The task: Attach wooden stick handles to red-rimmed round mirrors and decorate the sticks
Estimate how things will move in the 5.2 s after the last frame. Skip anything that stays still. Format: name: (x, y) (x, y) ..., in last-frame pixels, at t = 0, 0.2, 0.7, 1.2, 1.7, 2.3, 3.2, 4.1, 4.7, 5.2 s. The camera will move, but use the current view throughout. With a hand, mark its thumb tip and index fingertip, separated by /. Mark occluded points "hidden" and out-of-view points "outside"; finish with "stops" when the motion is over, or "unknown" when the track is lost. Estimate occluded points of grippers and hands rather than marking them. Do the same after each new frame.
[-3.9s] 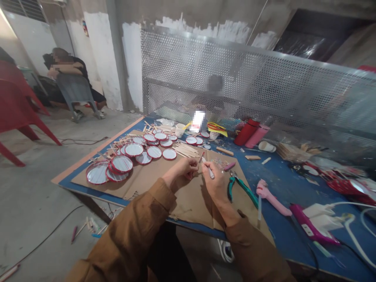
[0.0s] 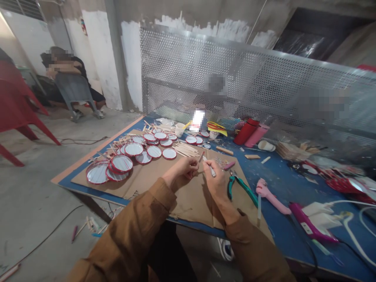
right hand: (205, 163)/(202, 166) (204, 163)/(201, 167) (205, 163)/(202, 166) (206, 163)/(203, 165) (205, 164)/(202, 167) (206, 163)/(203, 166) (210, 162)/(209, 162) (200, 166)/(196, 173) stops

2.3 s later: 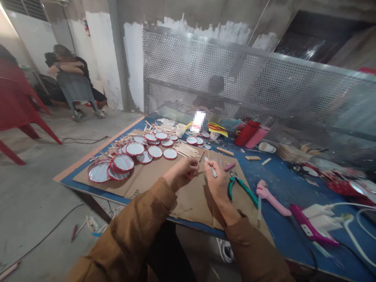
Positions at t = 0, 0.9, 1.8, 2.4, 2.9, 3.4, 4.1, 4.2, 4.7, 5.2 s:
white pen-shaped applicator: (212, 168) (216, 167) (206, 171) stops
right hand: (207, 164)/(204, 167) (211, 163)/(209, 163) (201, 167)/(197, 173) stops

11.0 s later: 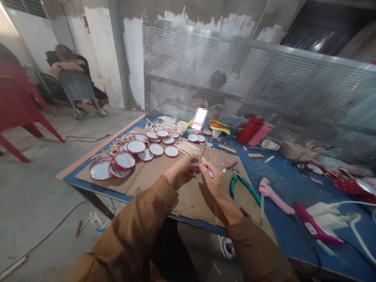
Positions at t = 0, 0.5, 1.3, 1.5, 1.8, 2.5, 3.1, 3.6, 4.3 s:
thin wooden stick: (201, 156) (202, 156) (201, 155) (200, 156) (200, 156) (199, 155) (200, 156) (199, 152) (195, 148)
white pen-shaped applicator: (209, 168) (209, 169) (208, 169) (212, 167) (214, 164) (218, 163) (213, 168) (218, 165) (216, 161)
left hand: (202, 168)/(201, 166) (201, 167)/(200, 166) (202, 165)/(200, 165) (201, 166)/(200, 165) (199, 167)/(199, 166) (200, 165)/(199, 166) (202, 165)/(199, 166) (201, 162)/(198, 164) (196, 154)/(196, 159)
right hand: (201, 165)/(198, 169) (203, 164)/(200, 168) (202, 165)/(199, 169) (207, 164)/(207, 163) (209, 163)/(210, 163) (214, 160)/(212, 161) (208, 163)/(204, 166) (213, 160)/(208, 163) (210, 161)/(208, 157)

